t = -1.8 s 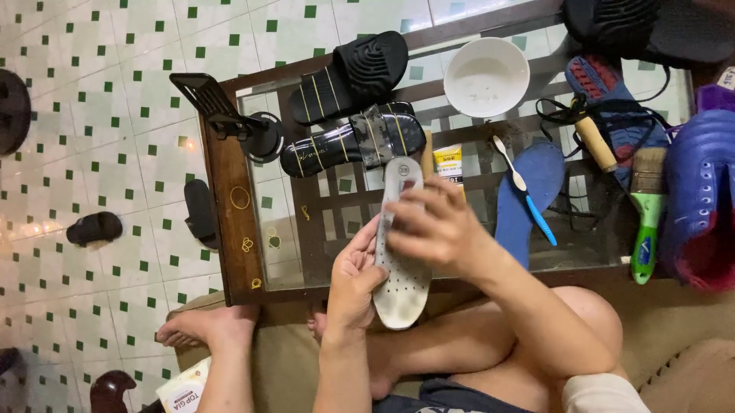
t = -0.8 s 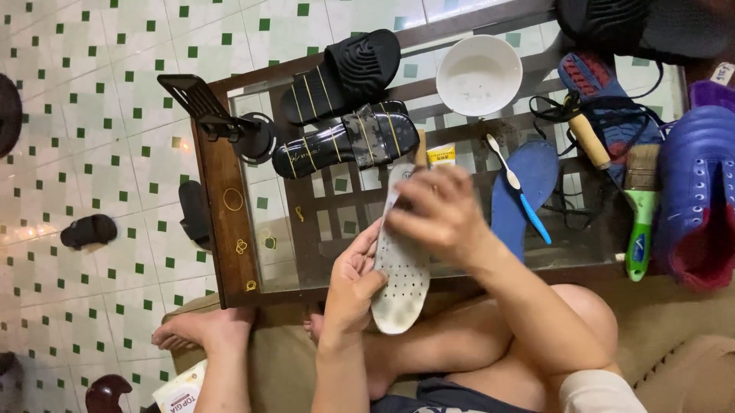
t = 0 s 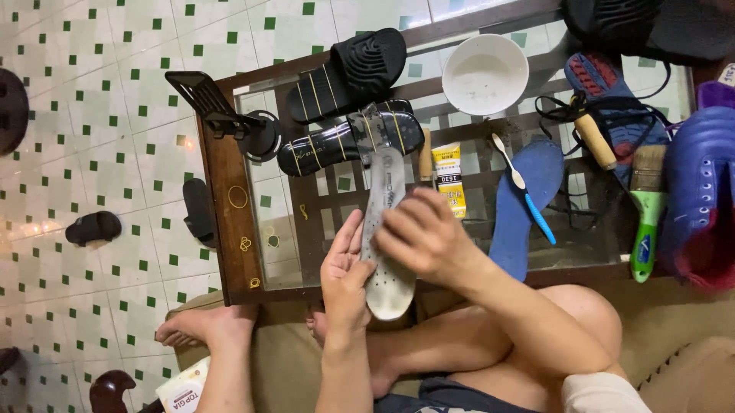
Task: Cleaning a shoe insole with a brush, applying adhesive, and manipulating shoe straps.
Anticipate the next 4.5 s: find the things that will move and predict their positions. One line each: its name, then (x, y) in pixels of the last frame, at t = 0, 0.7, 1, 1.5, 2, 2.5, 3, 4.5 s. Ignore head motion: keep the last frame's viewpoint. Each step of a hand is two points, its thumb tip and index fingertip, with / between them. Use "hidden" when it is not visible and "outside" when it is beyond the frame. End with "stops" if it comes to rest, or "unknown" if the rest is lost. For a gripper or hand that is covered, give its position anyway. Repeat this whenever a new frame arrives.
gray perforated insole: (386, 235) (388, 237) (376, 234) (386, 245) (385, 244) (396, 254) (400, 254) (406, 268)
dark red sandpaper strip: (403, 204) (394, 210) (427, 187) (408, 235) (411, 209) (407, 190) (410, 193) (415, 175)
left hand: (375, 266)/(355, 212) (377, 270)/(360, 216) (367, 267)/(344, 214) (387, 260)/(378, 221) (384, 270)/(375, 222) (391, 274)/(378, 221) (394, 279)/(391, 224) (396, 269)/(383, 222)
right hand: (373, 232)/(378, 231) (385, 215)/(380, 223) (431, 191)/(429, 189) (413, 240)/(417, 247) (397, 198)/(401, 207) (383, 223)/(390, 225) (414, 186)/(417, 182) (398, 199)/(396, 203)

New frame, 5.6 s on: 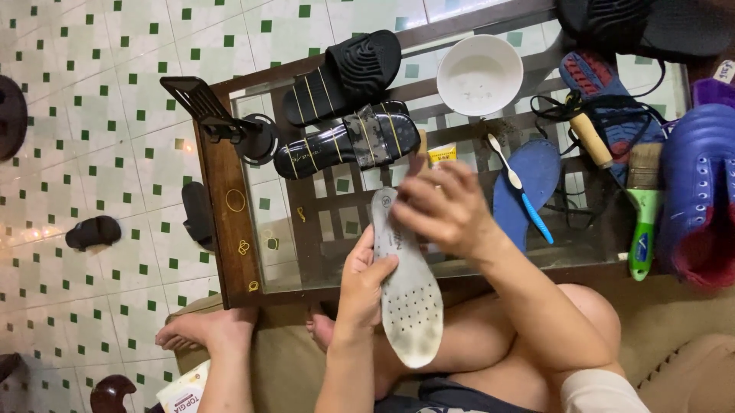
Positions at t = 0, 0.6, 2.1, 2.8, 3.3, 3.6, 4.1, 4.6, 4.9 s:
gray perforated insole: (405, 276) (409, 283) (403, 283) (401, 283) (406, 288) (406, 289) (389, 267) stops
dark red sandpaper strip: (413, 174) (405, 185) (409, 196) (409, 198) (405, 185) (406, 185) (394, 220) (403, 197) (409, 188)
left hand: (394, 259)/(384, 218) (398, 266)/(386, 217) (403, 269)/(390, 217) (399, 274)/(392, 216) (397, 274)/(388, 219) (393, 276)/(386, 219) (379, 265)/(366, 218) (378, 268)/(368, 221) (377, 262)/(366, 215)
right hand: (397, 199)/(395, 206) (389, 216)/(390, 220) (400, 192)/(407, 195) (401, 190)/(403, 196) (389, 217)/(387, 221) (385, 222)/(391, 222) (377, 231)/(383, 235) (392, 201)/(391, 203) (382, 217)/(384, 216)

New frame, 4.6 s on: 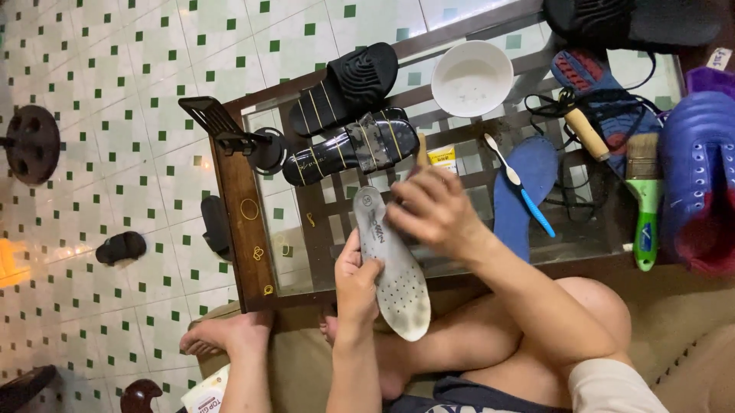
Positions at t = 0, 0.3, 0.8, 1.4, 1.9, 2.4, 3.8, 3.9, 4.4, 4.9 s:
gray perforated insole: (393, 265) (392, 263) (354, 249) (399, 257) (383, 234) (385, 232) (354, 247) (356, 243) (364, 240) (369, 242)
dark red sandpaper strip: (399, 197) (405, 188) (403, 238) (422, 218) (407, 188) (399, 196) (486, 208) stops
blue and white toothbrush: (519, 187) (519, 187) (519, 187) (519, 187) (519, 187) (519, 187) (530, 178) (530, 178) (532, 166) (540, 159)
left hand: (381, 269)/(369, 223) (379, 263)/(366, 217) (345, 253)/(311, 230) (378, 286)/(381, 238) (371, 279)/(364, 233) (375, 275)/(370, 229) (336, 282)/(337, 243) (336, 279)/(337, 242) (331, 266)/(301, 246) (510, 144)/(493, 130)
right hand: (388, 201)/(388, 203) (379, 217)/(382, 216) (404, 241)/(399, 249) (435, 213)/(427, 207) (379, 218)/(387, 219) (382, 229)/(379, 231) (531, 186)/(546, 180) (533, 187)/(546, 185) (532, 172)/(525, 185) (545, 170)/(532, 171)

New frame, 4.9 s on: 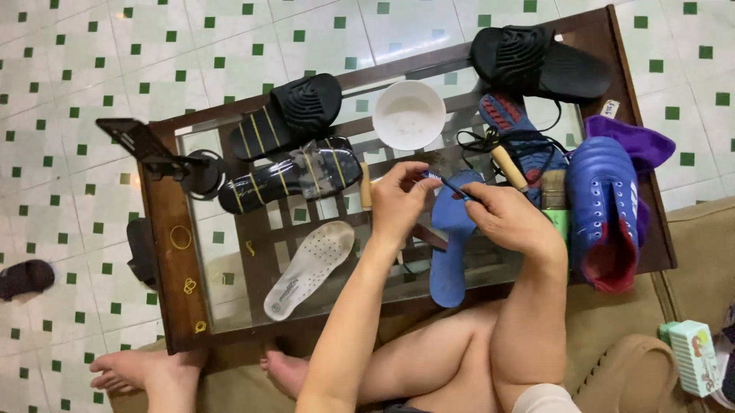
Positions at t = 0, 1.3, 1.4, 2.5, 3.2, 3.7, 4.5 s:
blue and white toothbrush: (465, 195) (473, 198) (470, 196) (472, 192) (458, 203) (480, 185) (468, 192)
left hand: (442, 180)/(428, 168) (421, 184)/(431, 176) (412, 184)/(430, 170) (387, 235)/(358, 216) (372, 242)/(346, 221) (410, 213)/(425, 192) (365, 225)/(384, 209)
right hand: (470, 205)/(460, 205) (472, 202)/(462, 191) (472, 200)/(461, 188) (471, 195)/(459, 181) (457, 206)/(462, 207) (484, 196)/(486, 189) (467, 196)/(471, 201)

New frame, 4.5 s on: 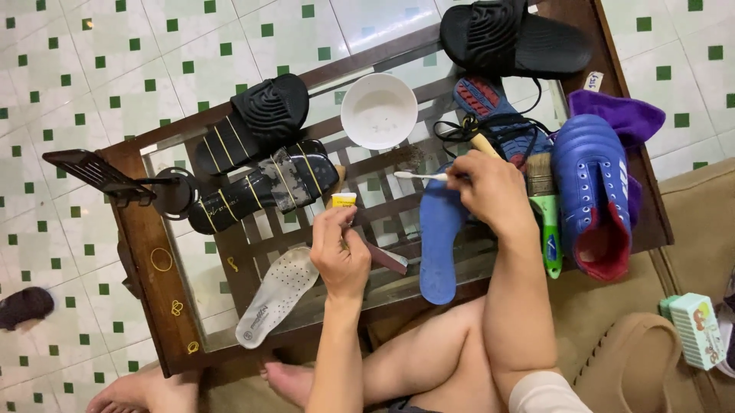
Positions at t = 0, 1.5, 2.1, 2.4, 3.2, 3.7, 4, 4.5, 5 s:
blue and white toothbrush: (450, 178) (430, 187) (435, 193) (434, 207) (428, 237) stops
yellow adhesive tube: (343, 224) (342, 232) (343, 227) (315, 224) (423, 209) (458, 201) (443, 187) (444, 186) (441, 176)
left hand: (342, 226)/(359, 208) (318, 255)/(319, 244) (332, 249)/(324, 247) (323, 240)/(324, 244) (388, 219)/(402, 229) (384, 215)/(396, 222) (356, 202)/(371, 193) (422, 250)/(410, 247) (395, 246)/(390, 245)
right hand: (450, 181)/(455, 187) (443, 190)/(440, 191) (447, 197)/(447, 190) (438, 204)/(439, 206) (429, 189)/(409, 200) (470, 168)/(463, 167) (458, 146)/(451, 161) (457, 144)/(451, 155) (460, 141)/(442, 151)

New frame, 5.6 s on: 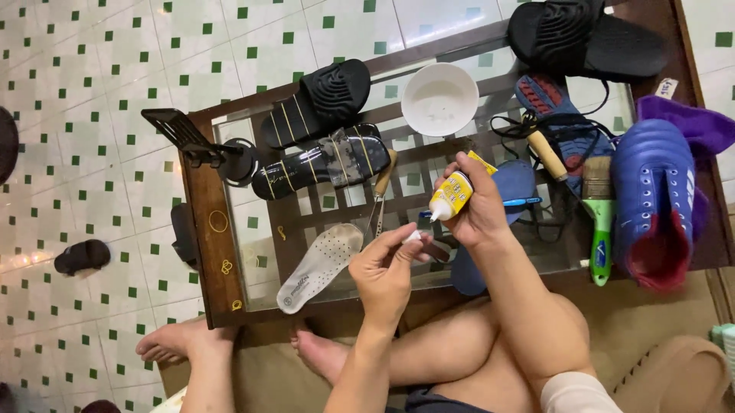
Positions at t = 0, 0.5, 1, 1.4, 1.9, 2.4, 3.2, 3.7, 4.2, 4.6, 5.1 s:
yellow adhesive tube: (457, 190) (455, 193) (455, 193) (454, 193) (453, 192) (454, 192) (467, 190) (533, 128) (550, 112) (539, 124) (539, 124)
small white tube cap: (413, 236) (419, 232) (420, 231) (419, 232) (417, 232) (419, 232) (422, 222) (497, 176) (503, 132) (492, 133) (492, 133)
left hand: (420, 239)/(417, 226) (418, 235)/(420, 221) (418, 235)/(420, 223) (417, 234)/(419, 222) (415, 233)/(416, 221) (416, 235)/(418, 222) (415, 225)/(416, 216) (452, 236)/(437, 216) (459, 249)/(439, 275) (349, 251)/(353, 234) (320, 255)/(316, 239)
right hand: (468, 151)/(458, 165) (465, 151)/(452, 165) (461, 152)/(451, 169) (461, 153)/(451, 170) (465, 152)/(456, 165) (463, 151)/(454, 166) (468, 163)/(466, 173) (509, 130)/(521, 130) (554, 116)/(586, 104) (398, 216)/(395, 211) (421, 186)/(421, 169)

